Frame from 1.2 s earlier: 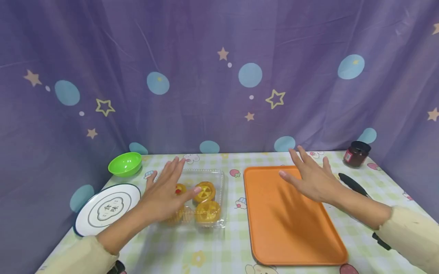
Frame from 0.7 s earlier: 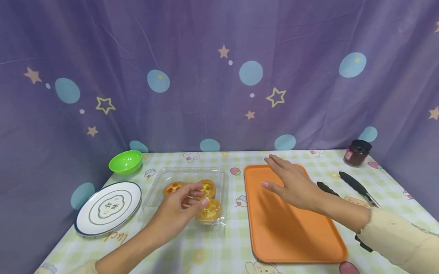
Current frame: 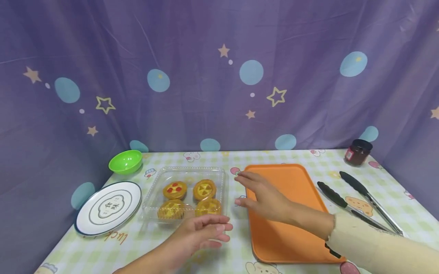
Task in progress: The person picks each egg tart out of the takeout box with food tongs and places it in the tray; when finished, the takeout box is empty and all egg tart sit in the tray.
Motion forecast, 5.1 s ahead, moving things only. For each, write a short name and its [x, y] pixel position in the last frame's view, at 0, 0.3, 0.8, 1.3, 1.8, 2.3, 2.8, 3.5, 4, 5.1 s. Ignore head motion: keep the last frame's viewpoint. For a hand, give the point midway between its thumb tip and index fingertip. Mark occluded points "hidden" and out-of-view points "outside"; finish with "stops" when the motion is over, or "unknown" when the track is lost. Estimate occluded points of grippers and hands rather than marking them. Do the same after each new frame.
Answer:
clear plastic takeout box with hinged lid: [185, 195] [185, 195] [185, 195] [186, 195] [186, 194] [186, 194] [186, 195] [186, 192] [186, 186] [188, 178]
left hand: [220, 222] [222, 236] [217, 227] [217, 224] stops
right hand: [230, 190] [222, 198] [219, 219] [219, 221] [216, 223] [219, 221] [216, 220] [213, 181] [214, 157] [216, 130]

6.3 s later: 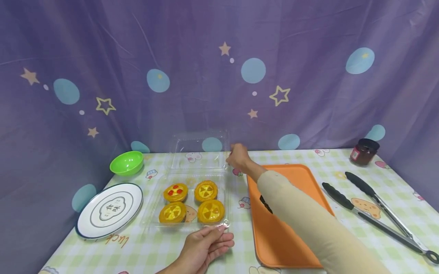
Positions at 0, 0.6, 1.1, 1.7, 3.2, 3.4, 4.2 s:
metal food tongs with black tips: [372, 209] [372, 209] [372, 209] [372, 209] [372, 209] [383, 215] [383, 213]
left hand: [221, 227] [221, 228] [222, 230] [212, 234] [144, 209] stops
right hand: [224, 156] [223, 156] [228, 151] [257, 156] [373, 207] [373, 210] [374, 206]

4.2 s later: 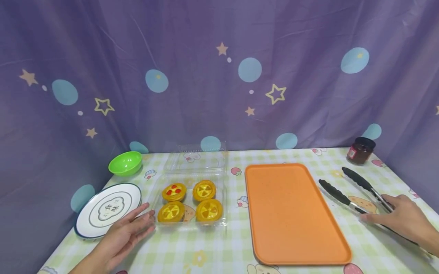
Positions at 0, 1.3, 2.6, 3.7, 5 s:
metal food tongs with black tips: [368, 204] [296, 176] [236, 180] [227, 188] [220, 190]
right hand: [370, 204] [302, 178] [235, 181] [225, 191] [220, 197]

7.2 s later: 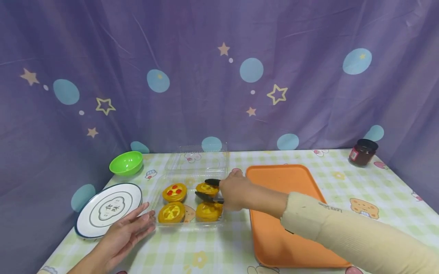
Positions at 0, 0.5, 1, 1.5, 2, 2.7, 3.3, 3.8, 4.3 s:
metal food tongs with black tips: [222, 193] [226, 191] [227, 189] [232, 185] [257, 177] [285, 174] [292, 180] [291, 189] [288, 192]
egg tart with yellow topping: [207, 190] [208, 188] [203, 185] [208, 177] [232, 167] [261, 162] [270, 170] [269, 180] [267, 182]
right hand: [224, 200] [228, 200] [226, 199] [235, 195] [256, 186] [281, 180] [292, 191] [288, 195] [286, 198]

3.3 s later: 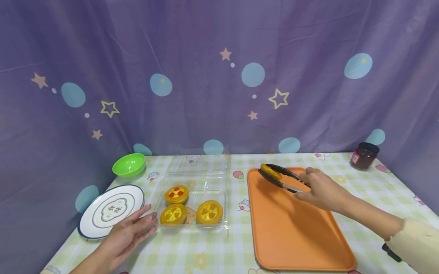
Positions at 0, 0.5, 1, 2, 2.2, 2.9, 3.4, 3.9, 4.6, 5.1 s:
metal food tongs with black tips: [293, 183] [292, 191] [289, 194] [278, 187] [275, 188] [256, 193] [246, 200] [238, 203] [230, 206] [231, 207]
egg tart with yellow topping: [271, 172] [270, 182] [268, 183] [264, 184] stops
right hand: [293, 194] [289, 198] [287, 200] [279, 194] [274, 193] [260, 201] [250, 209] [243, 210] [233, 210] [232, 212]

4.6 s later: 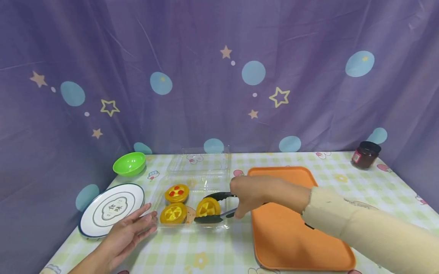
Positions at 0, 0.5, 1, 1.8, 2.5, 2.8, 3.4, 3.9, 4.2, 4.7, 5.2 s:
metal food tongs with black tips: [230, 205] [231, 206] [230, 205] [234, 200] [240, 186] [248, 180] [275, 172] [303, 168] [315, 169] [326, 180] [326, 187]
egg tart with yellow topping: [208, 209] [207, 210] [206, 211] [206, 207] [210, 191] [217, 185] [243, 173] [269, 164] [282, 165] [293, 176] [294, 183]
right hand: [233, 210] [232, 211] [235, 210] [239, 205] [239, 189] [246, 183] [273, 175] [301, 171] [314, 172] [322, 184] [321, 191]

